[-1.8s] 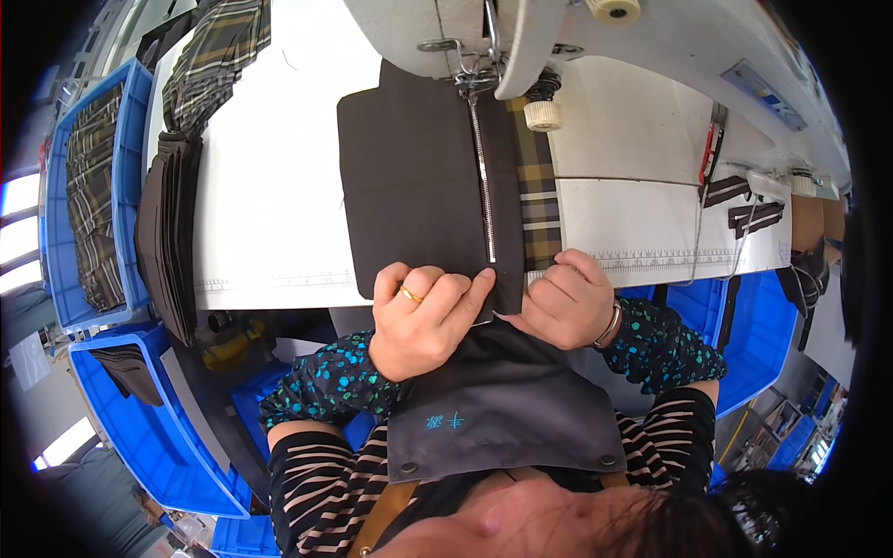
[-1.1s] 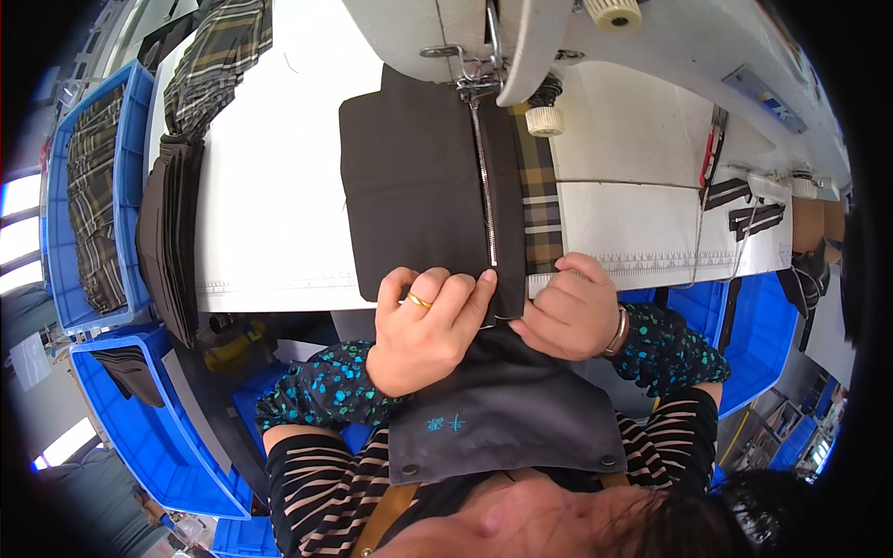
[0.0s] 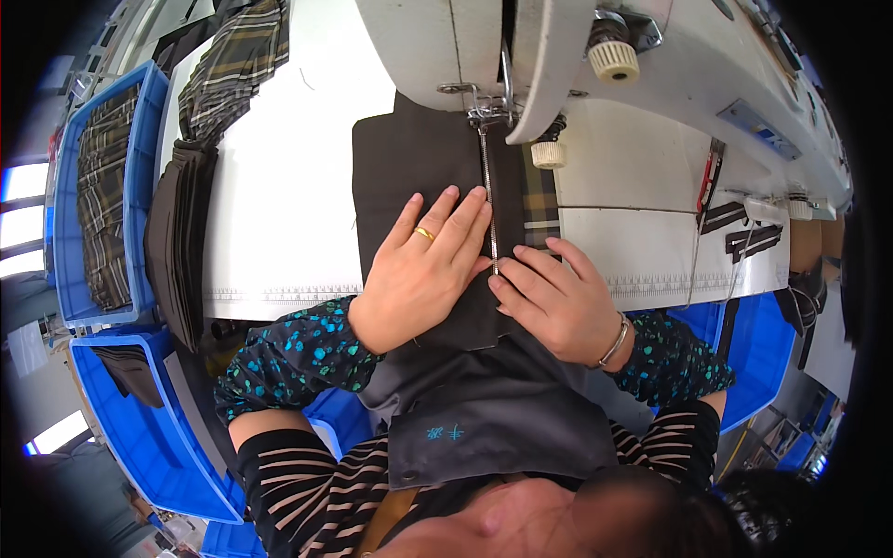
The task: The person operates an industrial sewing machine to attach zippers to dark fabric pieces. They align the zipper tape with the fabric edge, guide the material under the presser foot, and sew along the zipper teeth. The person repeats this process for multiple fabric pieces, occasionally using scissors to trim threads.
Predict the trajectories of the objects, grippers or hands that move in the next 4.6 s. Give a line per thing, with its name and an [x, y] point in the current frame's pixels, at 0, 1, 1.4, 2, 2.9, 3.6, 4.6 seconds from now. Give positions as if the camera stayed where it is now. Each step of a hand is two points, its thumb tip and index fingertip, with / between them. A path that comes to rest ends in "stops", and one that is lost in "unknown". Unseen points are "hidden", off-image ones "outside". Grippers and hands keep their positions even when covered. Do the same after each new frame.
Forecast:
left hand: [476, 262]/[484, 205] [479, 215]/[480, 151] [478, 216]/[478, 151] [485, 221]/[479, 155] [486, 217]/[452, 112] [488, 222]/[480, 142] [489, 215]/[483, 138]
right hand: [509, 308]/[500, 281] [512, 312]/[503, 282] [511, 301]/[504, 270] [499, 242]/[489, 153] [498, 237]/[490, 152] unknown

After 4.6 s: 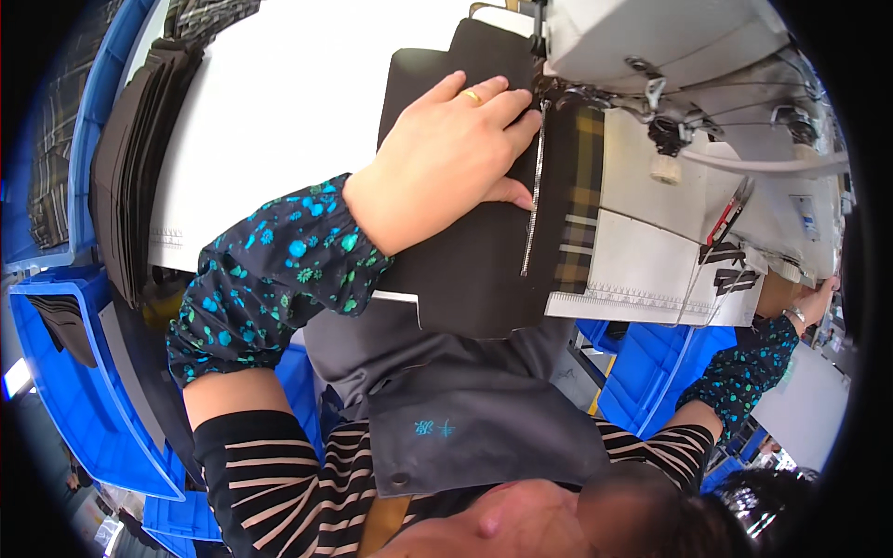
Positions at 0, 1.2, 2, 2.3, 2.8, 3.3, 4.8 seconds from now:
left hand: [518, 195]/[535, 113] [517, 195]/[535, 112] [512, 196]/[526, 110] [509, 195]/[525, 114] [510, 193]/[519, 111] [501, 198]/[521, 118] [500, 206]/[522, 124]
right hand: [832, 280]/[827, 267] [829, 277]/[827, 267] [813, 292]/[813, 283] [693, 215]/[696, 208] [651, 114]/[636, 103] [570, 166]/[582, 128] [529, 207]/[555, 138]

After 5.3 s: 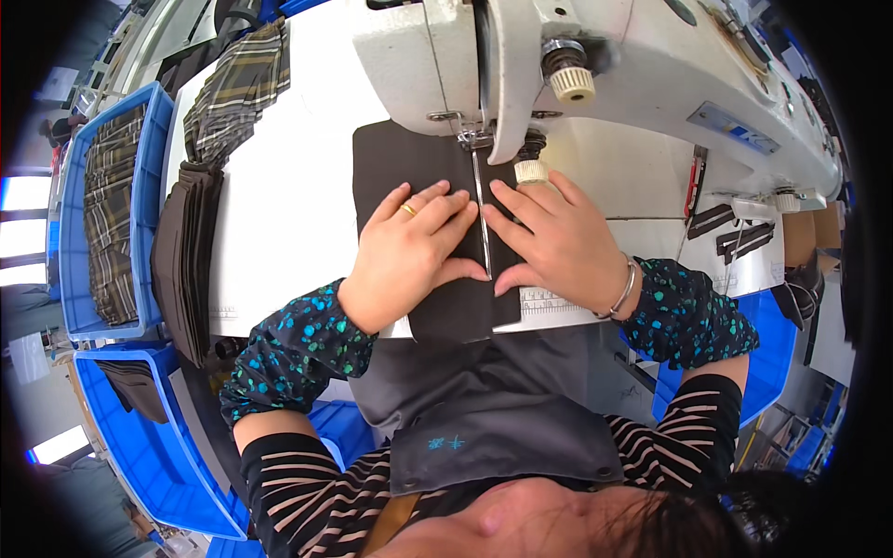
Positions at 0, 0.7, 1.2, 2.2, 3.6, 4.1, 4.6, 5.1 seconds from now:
dark fabric panel with zipper and plaid layer: [455, 212] [455, 190] [455, 188] [453, 172] [451, 159] [447, 149] [441, 154] [437, 151]
left hand: [471, 272]/[471, 205] [471, 233]/[465, 173] [472, 238]/[467, 180] [473, 225]/[464, 169] [464, 225]/[475, 194] [465, 206]/[470, 174] [466, 217]/[475, 181] [469, 207]/[471, 173]
right hand: [506, 289]/[492, 210] [497, 255]/[497, 195] [497, 267]/[488, 199] [494, 250]/[491, 194] [512, 232]/[490, 205] [512, 209]/[503, 195] [517, 216]/[496, 187] [512, 209]/[516, 201]

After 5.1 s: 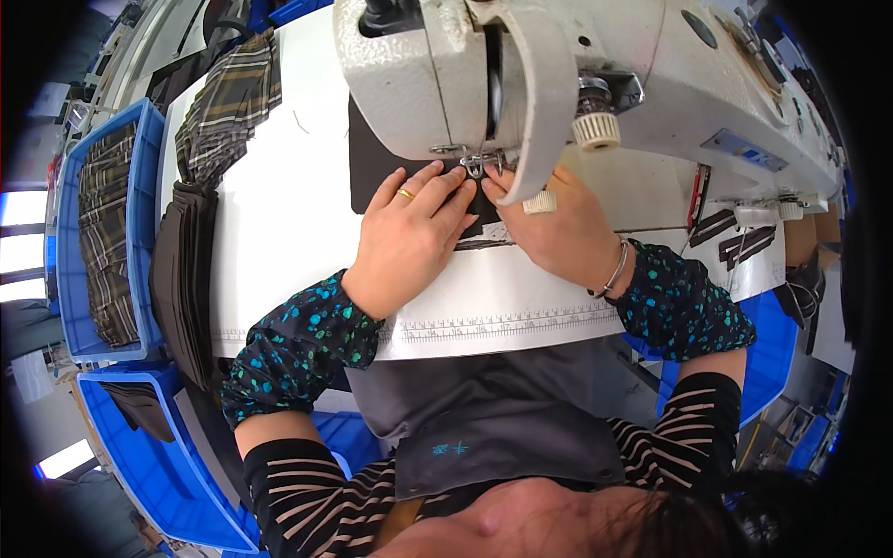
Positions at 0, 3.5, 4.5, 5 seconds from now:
dark fabric panel with zipper and plaid layer: [433, 165] [412, 174] [535, 183] [553, 182]
left hand: [467, 221]/[468, 187] [469, 213]/[461, 192] [475, 238]/[465, 207] [493, 212]/[504, 180]
right hand: [510, 221]/[514, 212] [824, 197]/[825, 186] unknown

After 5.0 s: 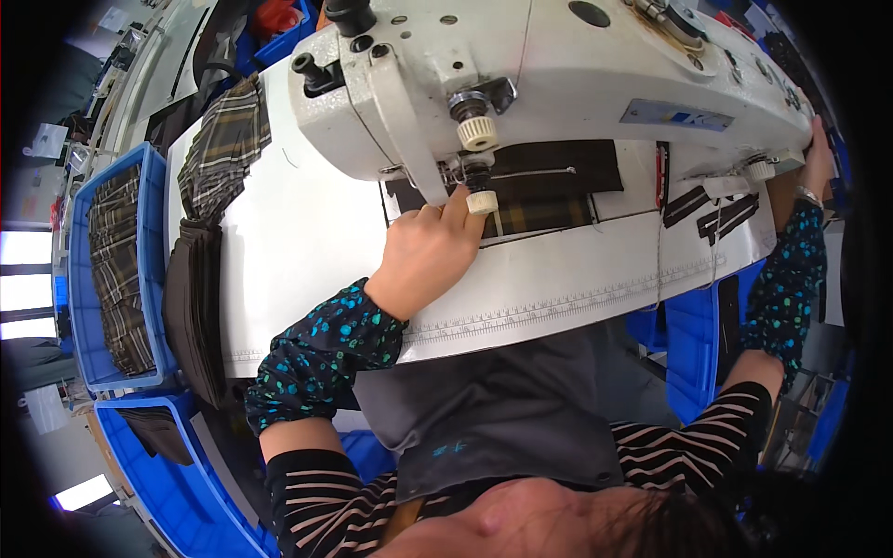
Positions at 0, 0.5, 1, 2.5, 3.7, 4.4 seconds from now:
dark fabric panel with zipper and plaid layer: [516, 186] [518, 185] [530, 170] [443, 175] [450, 175] [452, 180]
left hand: [465, 221]/[471, 190] [461, 205]/[478, 175] [475, 212]/[489, 183] [399, 201]/[412, 183] [349, 172]/[357, 136] [434, 232]/[430, 200]

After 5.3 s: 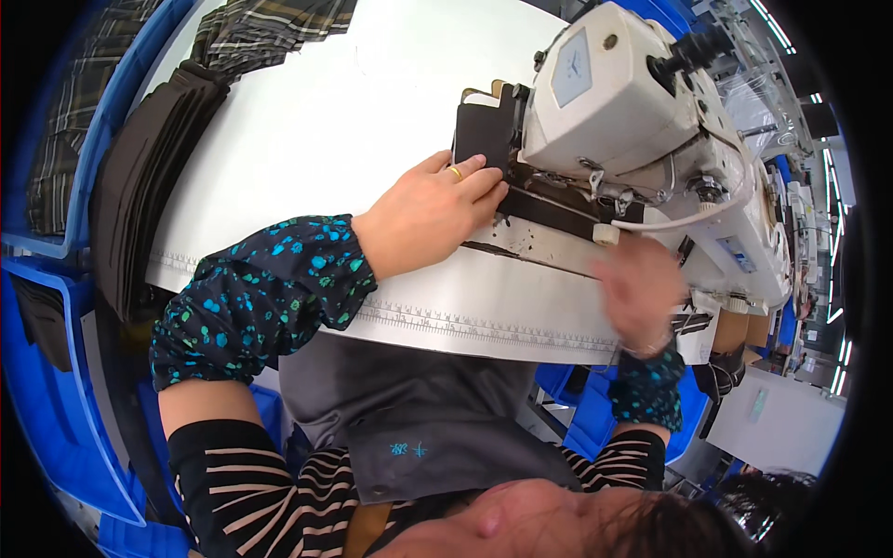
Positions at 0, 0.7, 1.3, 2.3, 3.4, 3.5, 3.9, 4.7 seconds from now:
dark fabric panel with zipper and plaid layer: [519, 187] [528, 187] [535, 189] [544, 200] [550, 197] [550, 197] [551, 196] [514, 280]
left hand: [478, 220]/[502, 186] [468, 209]/[513, 185] [482, 211]/[513, 190] [488, 215]/[503, 194] [474, 202]/[485, 186] [473, 202]/[487, 186] [472, 200]/[487, 180] [466, 226]/[485, 190]
right hand: [599, 262]/[614, 228] [789, 311]/[787, 303] [789, 313]/[784, 311] [694, 297]/[692, 281] [523, 221]/[520, 198] [524, 222]/[520, 200] [524, 221]/[524, 204] [495, 264]/[512, 228]

